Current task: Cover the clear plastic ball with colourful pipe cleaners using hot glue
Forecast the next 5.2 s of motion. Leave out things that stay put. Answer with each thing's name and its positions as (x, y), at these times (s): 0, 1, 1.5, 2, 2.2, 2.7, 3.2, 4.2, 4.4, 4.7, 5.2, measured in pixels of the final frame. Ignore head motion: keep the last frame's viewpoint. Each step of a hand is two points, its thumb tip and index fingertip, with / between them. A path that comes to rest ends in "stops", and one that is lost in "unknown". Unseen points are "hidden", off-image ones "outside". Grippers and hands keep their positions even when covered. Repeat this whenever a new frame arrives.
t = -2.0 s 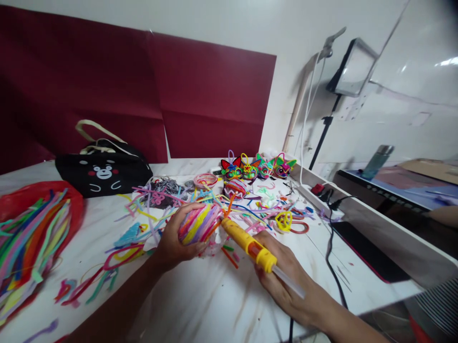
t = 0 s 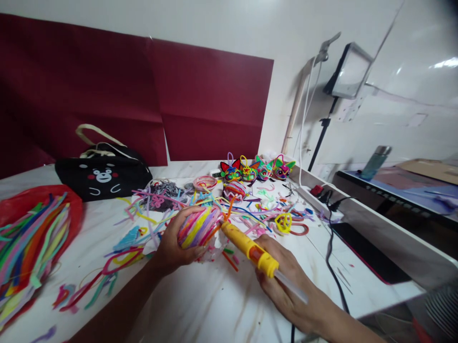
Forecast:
plastic ball wrapped in pipe cleaners: (200, 230) (200, 229) (199, 229) (199, 230) (199, 229) (197, 226) (194, 222) (204, 233) (207, 237) (207, 245) (205, 249)
yellow hot glue gun: (253, 251) (248, 260) (253, 251) (249, 259) (247, 266) (264, 267) (217, 299) (224, 306) stops
left hand: (206, 246)/(201, 211) (206, 246)/(201, 211) (206, 247)/(201, 211) (206, 246)/(201, 211) (206, 246)/(201, 211) (202, 237)/(196, 207) (194, 230)/(188, 202) (210, 249)/(206, 214) (209, 256)/(207, 217) (203, 263)/(209, 219) (184, 254)/(200, 214)
right hand: (259, 270)/(254, 268) (255, 285)/(248, 273) (260, 270)/(255, 267) (257, 281)/(250, 273) (251, 291)/(246, 274) (268, 290)/(258, 278) (230, 326)/(221, 289) (219, 229)/(231, 225) (225, 233)/(233, 225) (230, 236)/(235, 226) (230, 230)/(229, 227)

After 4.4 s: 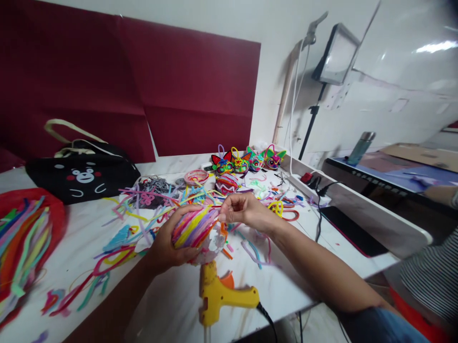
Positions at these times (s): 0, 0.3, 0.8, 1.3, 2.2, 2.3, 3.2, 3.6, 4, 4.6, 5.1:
plastic ball wrapped in pipe cleaners: (198, 231) (198, 238) (196, 242) (199, 234) (216, 203) (215, 204) (214, 213) (213, 216) (212, 216) (214, 211) (207, 215)
left hand: (200, 249)/(198, 211) (195, 255)/(199, 213) (173, 248)/(190, 208) (186, 226)/(198, 205) (226, 211)/(207, 182) (223, 208)/(204, 183) (205, 206)/(204, 195) (205, 208)/(208, 198) (205, 207)/(204, 194) (198, 213)/(202, 186) (200, 242)/(196, 186)
right hand: (215, 225)/(223, 216) (220, 227)/(226, 218) (219, 221)/(220, 219) (221, 213)/(221, 213) (229, 192)/(234, 196) (230, 191)/(233, 196) (233, 195)/(234, 194) (226, 206)/(224, 196) (219, 229)/(215, 194) (220, 229)/(217, 190) (218, 242)/(218, 195)

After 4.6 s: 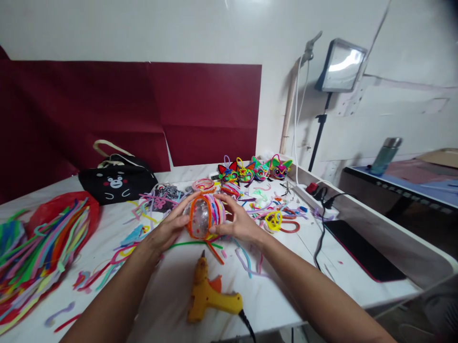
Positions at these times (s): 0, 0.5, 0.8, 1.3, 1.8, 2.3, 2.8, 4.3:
left hand: (190, 217)/(200, 194) (187, 242)/(194, 193) (190, 237)/(195, 193) (195, 217)/(197, 194) (207, 221)/(198, 199) (201, 218)/(200, 201) (202, 224)/(206, 205) (198, 243)/(203, 199)
right hand: (208, 233)/(212, 198) (205, 244)/(208, 202) (204, 243)/(209, 201) (203, 232)/(215, 198) (199, 237)/(213, 203) (207, 225)/(214, 196) (208, 236)/(206, 205) (212, 225)/(210, 201)

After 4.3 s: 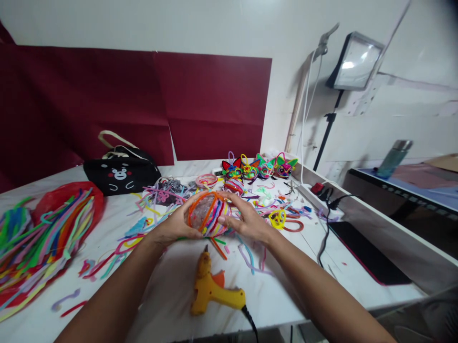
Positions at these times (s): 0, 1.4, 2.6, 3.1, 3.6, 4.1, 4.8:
plastic ball wrapped in pipe cleaners: (208, 214) (207, 213) (178, 227) (188, 244) (193, 249) (192, 254) (191, 254)
yellow hot glue gun: (210, 289) (210, 289) (208, 287) (254, 233) (241, 239) (240, 234) (239, 238)
left hand: (203, 238)/(208, 193) (209, 237)/(202, 189) (174, 251)/(183, 206) (183, 264)/(199, 224) (189, 271)/(205, 231) (189, 271)/(201, 237) (190, 273)/(201, 238)
right hand: (218, 220)/(215, 196) (219, 220)/(214, 196) (228, 306)/(218, 283) (257, 258)/(256, 253) (245, 256)/(240, 260) (249, 248)/(237, 259) (247, 252)/(236, 261)

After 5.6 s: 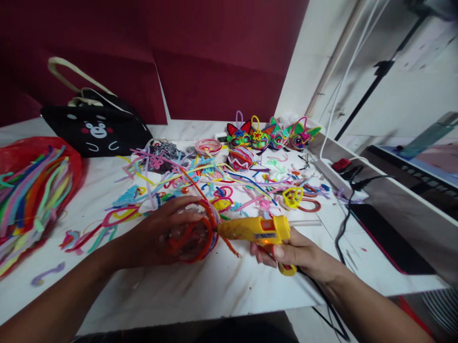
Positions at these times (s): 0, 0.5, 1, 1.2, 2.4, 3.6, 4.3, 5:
yellow hot glue gun: (260, 232) (258, 228) (254, 222) (253, 220) (259, 231) (253, 225) (258, 233) (265, 243)
left hand: (189, 256)/(202, 217) (189, 258)/(201, 218) (187, 255)/(200, 216) (188, 255)/(201, 217) (188, 256)/(200, 215) (188, 254)/(199, 215) (186, 255)/(197, 214) (189, 253)/(196, 208)
right hand: (272, 253)/(254, 257) (270, 246)/(252, 254) (266, 239)/(248, 249) (264, 238)/(245, 248) (267, 250)/(252, 258) (258, 243)/(246, 251) (263, 254)/(250, 259) (275, 274)/(253, 261)

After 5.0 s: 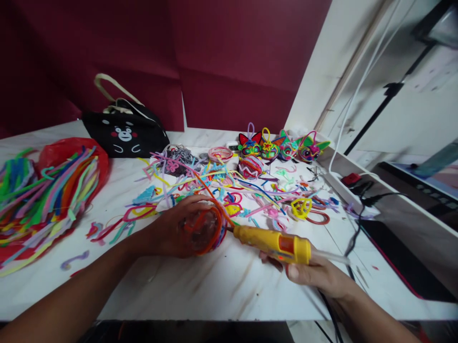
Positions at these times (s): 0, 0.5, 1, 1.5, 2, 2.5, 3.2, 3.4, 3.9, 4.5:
plastic ball wrapped in pipe cleaners: (203, 228) (196, 218) (202, 229) (201, 229) (200, 229) (203, 228) (206, 225) (209, 221) stops
yellow hot glue gun: (276, 246) (244, 268) (242, 273) stops
left hand: (201, 252)/(212, 209) (195, 248)/(199, 197) (198, 247)/(208, 207) (200, 248)/(208, 208) (200, 249)/(209, 208) (198, 248)/(208, 207) (205, 238)/(215, 203) (212, 238)/(217, 203) (213, 236)/(221, 204) (211, 236)/(223, 205)
right hand: (286, 276)/(263, 264) (254, 291)/(245, 263) (219, 239)/(215, 214) (218, 236)/(212, 213) (215, 234)/(214, 211) (219, 234)/(216, 211) (222, 228)/(219, 206) (223, 226)/(219, 206) (223, 226)/(222, 209) (224, 226)/(225, 216)

